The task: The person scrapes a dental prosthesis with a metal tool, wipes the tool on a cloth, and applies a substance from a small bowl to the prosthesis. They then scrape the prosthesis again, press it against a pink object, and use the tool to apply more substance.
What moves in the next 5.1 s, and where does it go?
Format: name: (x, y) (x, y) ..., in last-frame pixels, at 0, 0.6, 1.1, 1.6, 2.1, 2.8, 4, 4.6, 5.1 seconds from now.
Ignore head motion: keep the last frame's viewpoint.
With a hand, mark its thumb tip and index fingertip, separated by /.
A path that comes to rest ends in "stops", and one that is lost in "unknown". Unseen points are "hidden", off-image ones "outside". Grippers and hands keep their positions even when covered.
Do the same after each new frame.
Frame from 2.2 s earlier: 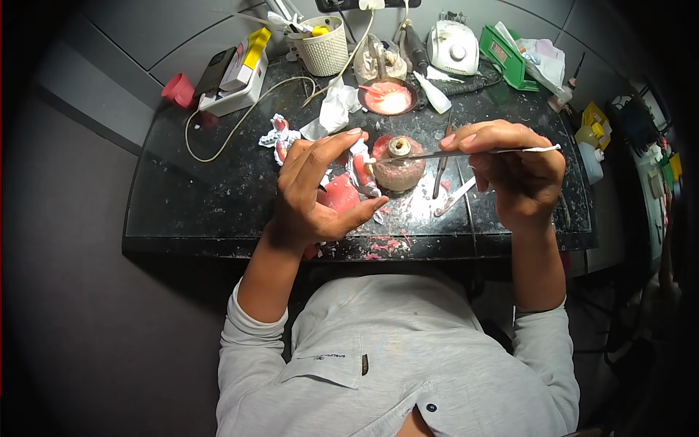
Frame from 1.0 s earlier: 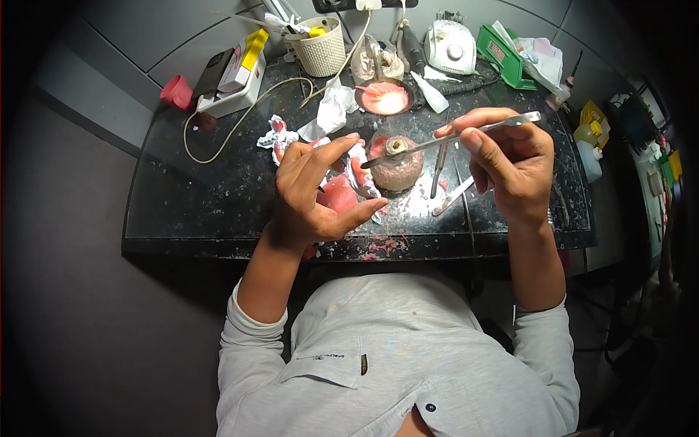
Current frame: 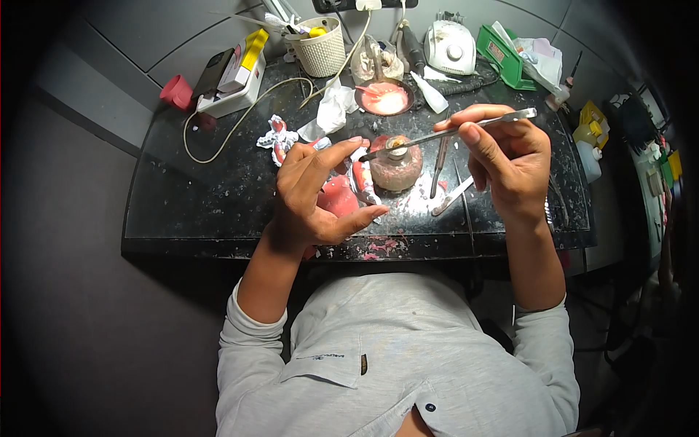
long metal wax spatula: (448, 132) (450, 130) (474, 109) (449, 131) (447, 131) (445, 131) (467, 117) (449, 133) (457, 135)
left hand: (385, 204)/(356, 145) (386, 206)/(355, 143) (383, 199)/(353, 139) (376, 195)/(359, 135) (383, 202)/(360, 139) (379, 202)/(360, 137) (375, 190)/(350, 134) (377, 194)/(356, 137) (367, 203)/(361, 149)
right hand: (467, 125)/(456, 117) (471, 122)/(460, 113) (486, 100)/(479, 96) (469, 116)/(457, 113) unknown

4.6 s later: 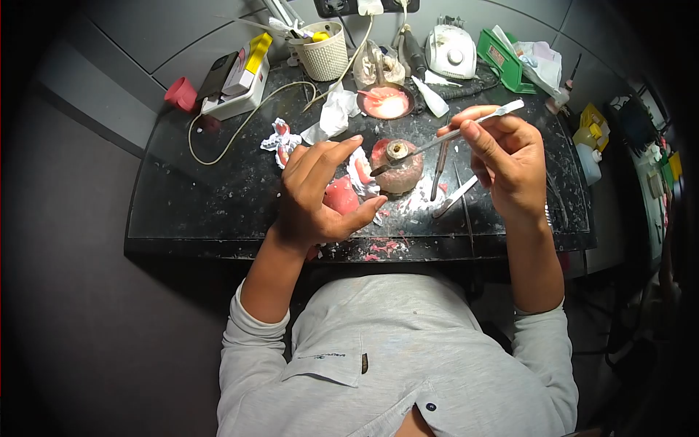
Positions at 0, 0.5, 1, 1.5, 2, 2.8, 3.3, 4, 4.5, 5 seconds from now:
long metal wax spatula: (448, 137) (456, 138) (448, 157) (447, 160) (478, 137) (450, 165) (466, 155) (482, 137) (465, 157) (456, 158)
white dental cast with pink wax prosthesis: (362, 173) (359, 188) (357, 191) (356, 192) (357, 181) (355, 182) (353, 178) (362, 172) stops
left hand: (378, 196)/(358, 140) (368, 205)/(362, 152) (366, 206)/(360, 159) (368, 206)/(358, 164) (368, 200)/(357, 151) (370, 198)/(354, 152) (369, 197)/(352, 148) (370, 193)/(359, 138) (370, 194)/(366, 136) (370, 196)/(368, 137)
right hand: (467, 122)/(456, 119) (477, 124)/(465, 119) (454, 159)/(449, 148) (453, 163)/(448, 154) (488, 133)/(490, 124) (455, 175)/(465, 156) (470, 162)/(481, 144) (502, 134)/(501, 121) (485, 154)/(489, 143) (474, 162)/(478, 148)

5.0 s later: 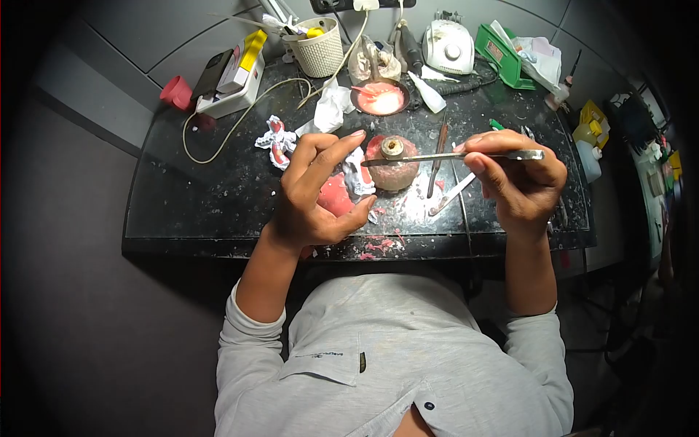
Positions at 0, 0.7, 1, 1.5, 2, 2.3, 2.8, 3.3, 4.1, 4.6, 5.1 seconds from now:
long metal wax spatula: (452, 155) (461, 154) (442, 167) (437, 169) (465, 150) (479, 141) (448, 165) (449, 165) (454, 162) (527, 116) (484, 149)
white dental cast with pink wax prosthesis: (358, 173) (335, 200) (341, 206) (343, 210) (343, 205) (349, 187) (351, 185) (350, 180) (353, 179) (300, 142) (300, 138)
left hand: (364, 194)/(361, 134) (326, 236)/(367, 171) (328, 242)/(373, 176) (326, 246)/(376, 182) (327, 242)/(372, 176) (353, 214)/(359, 152) (355, 208)/(357, 152) (359, 206)/(358, 145) (365, 214)/(356, 143) (324, 149)/(290, 110) (318, 148)/(293, 106)
right hand: (471, 159)/(474, 145) (498, 140)/(493, 133) (479, 148)/(472, 145) (471, 149)/(466, 145) (500, 133)/(492, 131) (509, 132)/(502, 126) (469, 161)/(473, 151) (474, 158)/(478, 149) (474, 156)/(473, 144) (535, 106)/(531, 112) (482, 134)/(481, 142)

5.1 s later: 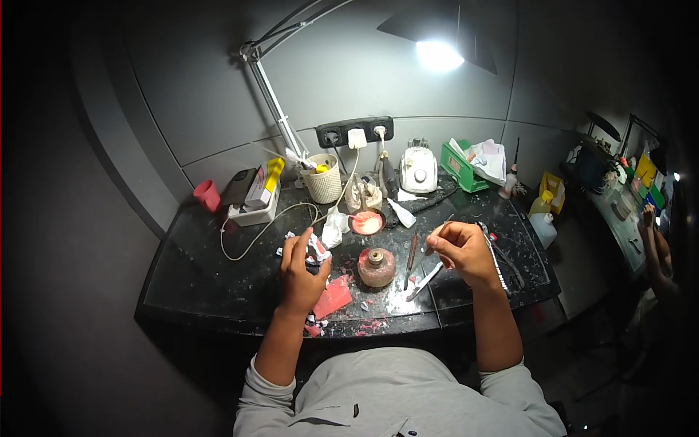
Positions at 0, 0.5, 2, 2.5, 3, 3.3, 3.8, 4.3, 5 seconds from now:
long metal wax spatula: (433, 246) (424, 244) (415, 258) (416, 260) (417, 259) (416, 259) (415, 260) (425, 229) (398, 255)
white dental cast with pink wax prosthesis: (315, 249) (315, 249) (296, 240) (305, 239) (307, 238) (310, 241) (314, 246) (324, 252) (342, 283)
left hand: (326, 257)/(311, 227) (326, 257)/(311, 226) (304, 249)/(286, 222) (310, 250)/(297, 212) (302, 249)/(303, 217) (308, 253)/(304, 218) (319, 263)/(304, 219) (332, 269)/(312, 232) (355, 300)/(327, 266)
right hand: (429, 237)/(431, 242) (436, 228)/(435, 229) (421, 240)/(422, 243) (420, 242)/(421, 246) (420, 244)/(421, 248) (420, 245)/(422, 247) (420, 245)/(422, 246) (442, 219)/(438, 215) (418, 243)/(415, 233)

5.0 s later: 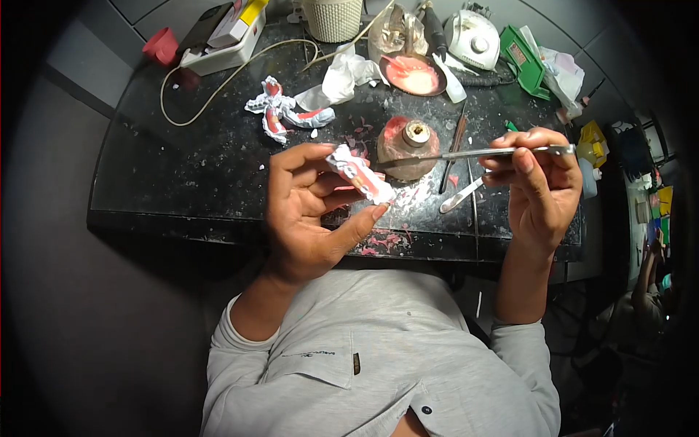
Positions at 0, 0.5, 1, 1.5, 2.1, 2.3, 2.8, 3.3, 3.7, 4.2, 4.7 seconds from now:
long metal wax spatula: (476, 153) (453, 192) (449, 191) (450, 191) (456, 189) (454, 191) (478, 184) (466, 191) (467, 195) stops
white dental cast with pink wax prosthesis: (359, 175) (343, 172) (344, 174) (344, 174) (345, 175) (346, 178) (357, 190) (362, 196) stops
left hand: (377, 209)/(334, 140) (368, 196)/(305, 151) (372, 199)/(309, 152) (370, 200)/(310, 153) (372, 204)/(308, 157) (373, 207)/(309, 157) (375, 225)/(317, 152) (378, 238)/(329, 152) (375, 236)/(329, 151) (373, 232)/(336, 147) (374, 231)/(334, 145)
right hand: (520, 150)/(517, 129) (476, 200)/(503, 182) (473, 200)/(500, 181) (472, 200)/(515, 180) (479, 200)/(509, 176) (481, 201)/(509, 180) (536, 186)/(532, 169) (519, 187)/(516, 168) (515, 192)/(515, 178) (513, 196)/(524, 182) (512, 196)/(521, 183)

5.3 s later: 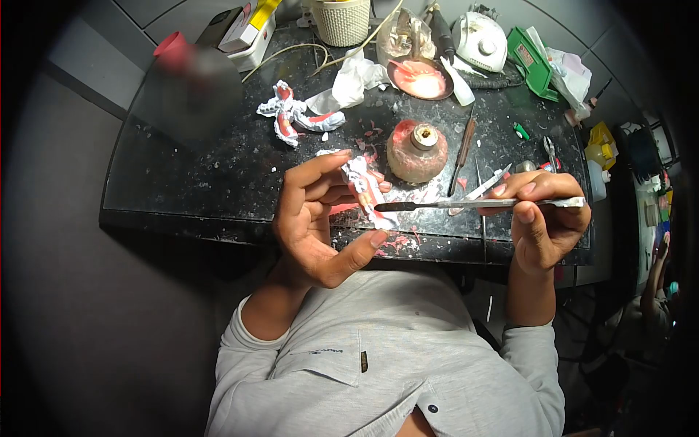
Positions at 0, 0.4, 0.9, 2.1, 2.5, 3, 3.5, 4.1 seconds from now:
long metal wax spatula: (479, 203) (478, 204) (477, 202) (491, 180) (480, 191) (478, 192) (481, 195) (478, 198)
right hand: (515, 202)/(524, 191) (516, 202)/(527, 188) (517, 199)/(524, 187) (539, 176)/(534, 157) (523, 184)/(522, 169) (523, 185)/(518, 170) stops

